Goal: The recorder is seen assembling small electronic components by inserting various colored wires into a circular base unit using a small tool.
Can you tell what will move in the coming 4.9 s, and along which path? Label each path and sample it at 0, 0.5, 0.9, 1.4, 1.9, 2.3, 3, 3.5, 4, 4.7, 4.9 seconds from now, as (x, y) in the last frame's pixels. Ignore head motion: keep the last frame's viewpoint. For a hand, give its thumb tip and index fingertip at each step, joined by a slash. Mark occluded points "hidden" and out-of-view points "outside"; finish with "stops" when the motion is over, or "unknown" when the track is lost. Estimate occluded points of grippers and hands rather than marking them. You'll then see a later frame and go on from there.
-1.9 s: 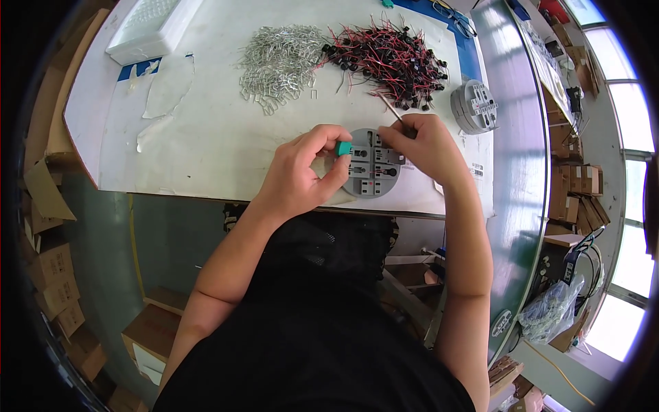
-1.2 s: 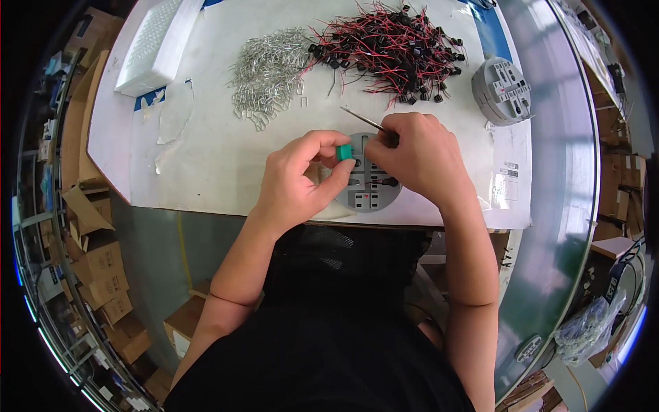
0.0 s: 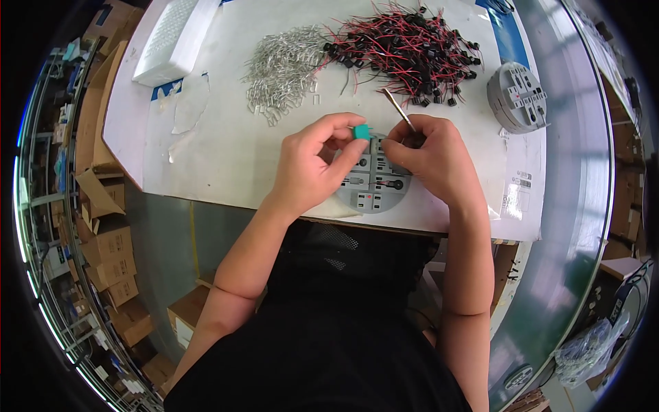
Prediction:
round gray plastic base: (373, 175) (376, 176) (375, 176) (374, 176) (378, 177) (395, 179) (357, 172) stops
small green block: (361, 132) (367, 130) (365, 133) (370, 140) (382, 144) (379, 147) hidden hidden hidden hidden hidden
flathead screwdriver: (407, 119) (415, 115) (413, 114) (410, 113) (412, 109) (462, 109) (375, 178) (370, 181) (362, 190) (365, 184) (365, 184)
left hand: (360, 144)/(359, 121) (366, 142)/(366, 120) (366, 146)/(366, 124) (364, 149)/(368, 128) (381, 162)/(382, 133) (383, 208)/(398, 142) (355, 216)/(335, 128) (360, 221)/(337, 128) stops
right hand: (390, 147)/(395, 148) (391, 145)/(398, 147) (391, 139)/(399, 146) (397, 130)/(394, 144) (400, 113)/(395, 133) (472, 90)/(432, 96) (382, 185)/(405, 196) (375, 185)/(400, 199) (367, 193)/(392, 207) (372, 194)/(393, 216) (372, 193)/(393, 215)

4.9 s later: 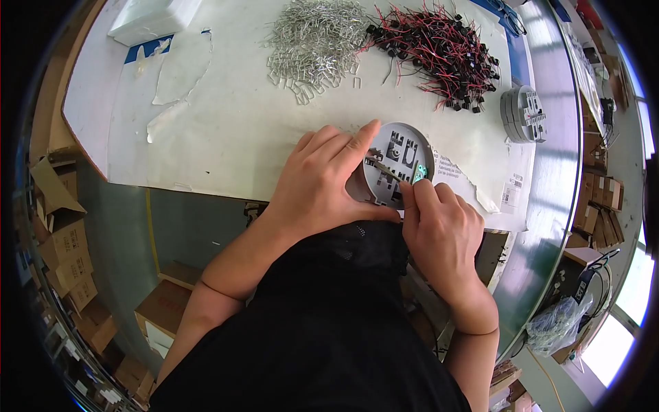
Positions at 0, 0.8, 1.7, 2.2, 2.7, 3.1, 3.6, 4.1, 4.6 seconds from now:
round gray plastic base: (396, 166) (399, 167) (398, 165) (398, 165) (397, 165) (397, 167) (396, 169) (398, 168) (434, 186)
flathead screwdriver: (396, 177) (400, 178) (401, 181) (400, 182) (397, 179) (394, 176) (394, 172) (401, 171) (392, 225)
left hand: (392, 216)/(377, 121) (387, 217)/(379, 122) (387, 222)/(380, 126) (387, 222)/(381, 124) (389, 221)/(380, 124) (392, 223)/(379, 126) (387, 220)/(384, 125) (393, 221)/(379, 124) (372, 191)/(373, 123)
right hand: (404, 187)/(423, 209) (406, 185)/(427, 201) (411, 187)/(431, 198) (414, 186)/(432, 198) (411, 186)/(430, 199) (413, 190)/(433, 201) (414, 186)/(434, 198) (421, 189)/(441, 193) (384, 212)/(404, 193)

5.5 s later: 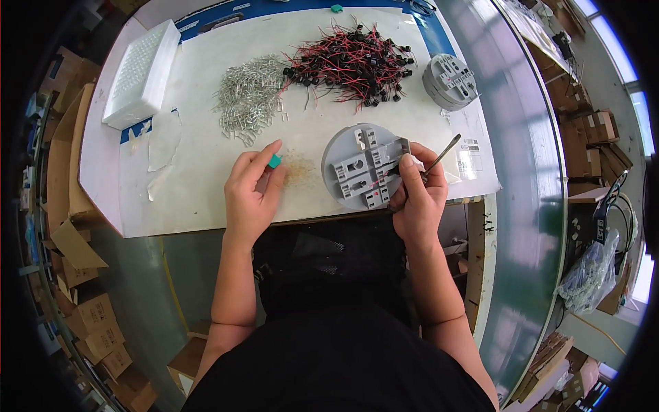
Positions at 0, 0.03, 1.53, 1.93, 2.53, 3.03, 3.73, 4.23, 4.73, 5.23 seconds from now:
round gray plastic base: (364, 167) (363, 167) (547, 218) stops
round gray plastic base: (453, 79) (453, 79) (371, 131) (321, 169) (320, 170) (323, 169) (322, 169) (323, 169) (322, 175) (327, 174)
small green block: (274, 162) (274, 162) (270, 150) (284, 148) (293, 161) (304, 159) (302, 159) (297, 154) (303, 145) (319, 146)
flathead screwdriver: (431, 166) (432, 164) hidden (293, 98) (351, 109) (345, 117) (345, 120) (364, 117) (334, 132) (346, 121)
left hand: (283, 165)/(279, 142) (283, 166)/(279, 142) (290, 169)/(286, 146) (309, 176)/(298, 146) (301, 167)/(292, 145) (311, 167)/(302, 148) (312, 169)/(303, 149) (305, 162)/(299, 142) (309, 155)/(305, 136) (324, 158)/(322, 138)
right hand: (404, 155)/(402, 144) (405, 154)/(403, 144) (382, 156)/(383, 109) (301, 116)/(302, 106) (336, 131)/(341, 131) (337, 134)/(351, 138) (331, 139)/(346, 143) (340, 132)/(344, 140) (328, 143)/(336, 144) (337, 133)/(337, 139)

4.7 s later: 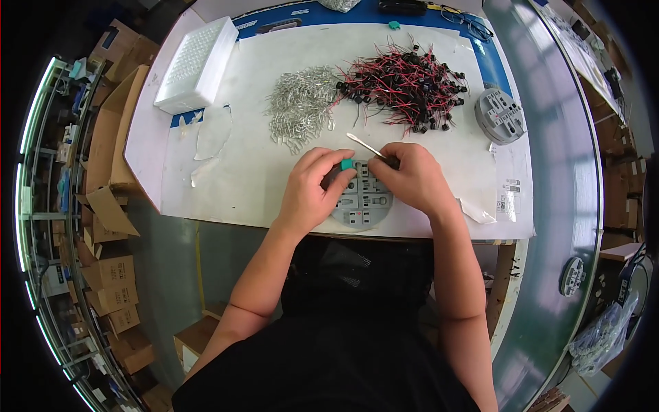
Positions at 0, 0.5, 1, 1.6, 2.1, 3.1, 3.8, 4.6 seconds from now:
round gray plastic base: (360, 197) (365, 197) (363, 196) (316, 202) (316, 202) (353, 193) (358, 194) (362, 194)
small green block: (347, 164) (363, 168) stops
flathead screwdriver: (379, 154) (392, 146) (362, 99) (426, 127) (436, 211) (405, 190) (390, 198) (448, 191)
black buzzer with red and black wires: hidden hidden hidden (390, 145) (398, 212) (388, 198) (388, 203) (392, 202)
left hand: (351, 175)/(350, 155) (366, 180)/(366, 160) (373, 185)/(376, 150) (355, 157)/(357, 136) (383, 222)/(385, 207) (359, 199)/(358, 195) (373, 203)/(371, 191) (377, 203)/(372, 197)
right hand: (372, 165)/(380, 166) (382, 156)/(382, 162) (364, 108)/(375, 107) (388, 141)/(384, 137) (398, 216)/(405, 204) (400, 204)/(400, 191) (403, 205)/(400, 203) (458, 170)/(424, 194)

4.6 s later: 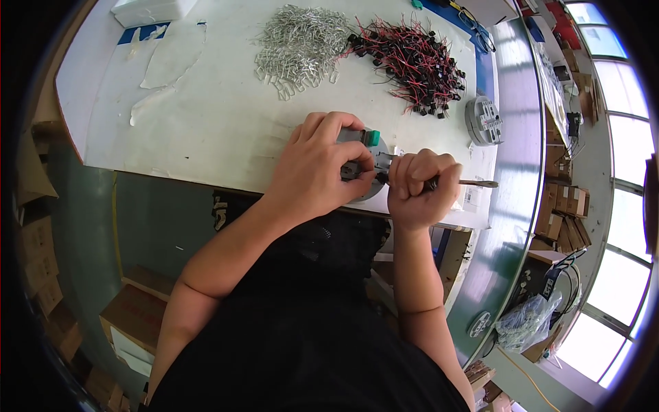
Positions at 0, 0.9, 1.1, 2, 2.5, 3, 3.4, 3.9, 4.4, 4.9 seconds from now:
flathead screwdriver: (453, 182) (396, 183) (396, 187) (443, 182) (447, 204) (439, 211) (447, 226) (434, 218) (462, 204) (398, 185)
black buzzer with red and black wires: (381, 177) (378, 179) (376, 175) (410, 192) (407, 206) (402, 219) (403, 226) (404, 217) (432, 201) (378, 178)
left hand: (363, 174)/(359, 168) (360, 178)/(357, 170) (362, 176)/(357, 167) (385, 199)/(389, 170) (388, 206)/(397, 196) (381, 212)/(394, 202) (381, 221)/(395, 211) (386, 212)/(392, 207) (258, 189)/(254, 190) (335, 180)/(356, 140)
right hand: (466, 166)/(429, 179) (387, 186)/(385, 173) (387, 187)/(384, 175) (411, 195)/(408, 178) (399, 217)/(410, 202) (396, 227)/(401, 211) (394, 240)/(401, 219) (403, 226)/(402, 206) (438, 207)/(434, 188) (385, 186)/(384, 173)

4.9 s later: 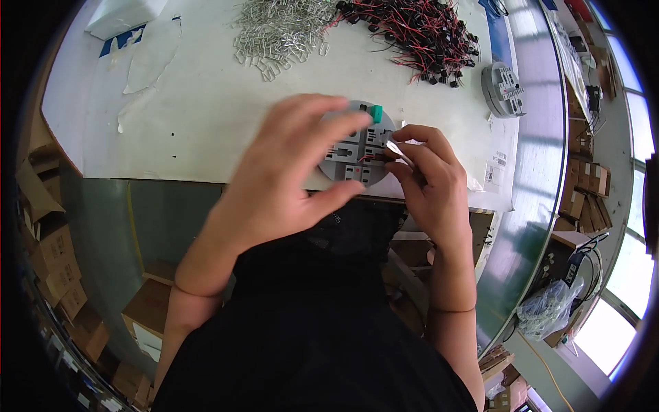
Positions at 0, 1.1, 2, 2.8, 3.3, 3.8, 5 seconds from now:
round gray plastic base: (356, 145) (409, 144) (391, 134) stops
small green block: (376, 113) (396, 119) hidden hidden hidden hidden hidden
flathead screwdriver: (411, 164) (512, 178) (398, 150) (387, 141) (383, 135) (385, 139) (383, 133)
left hand: (334, 163)/(352, 116) (381, 181)/(419, 111) (378, 182)/(376, 87) (380, 183)/(376, 87) (381, 181)/(376, 85) (380, 182)/(375, 87) (374, 176)/(380, 85)
right hand: (396, 165)/(394, 150) (541, 166)/(490, 170) (406, 154)/(429, 168) (394, 142)/(423, 154) (400, 142)/(425, 157) (395, 143)/(421, 158) (400, 145)/(427, 159)

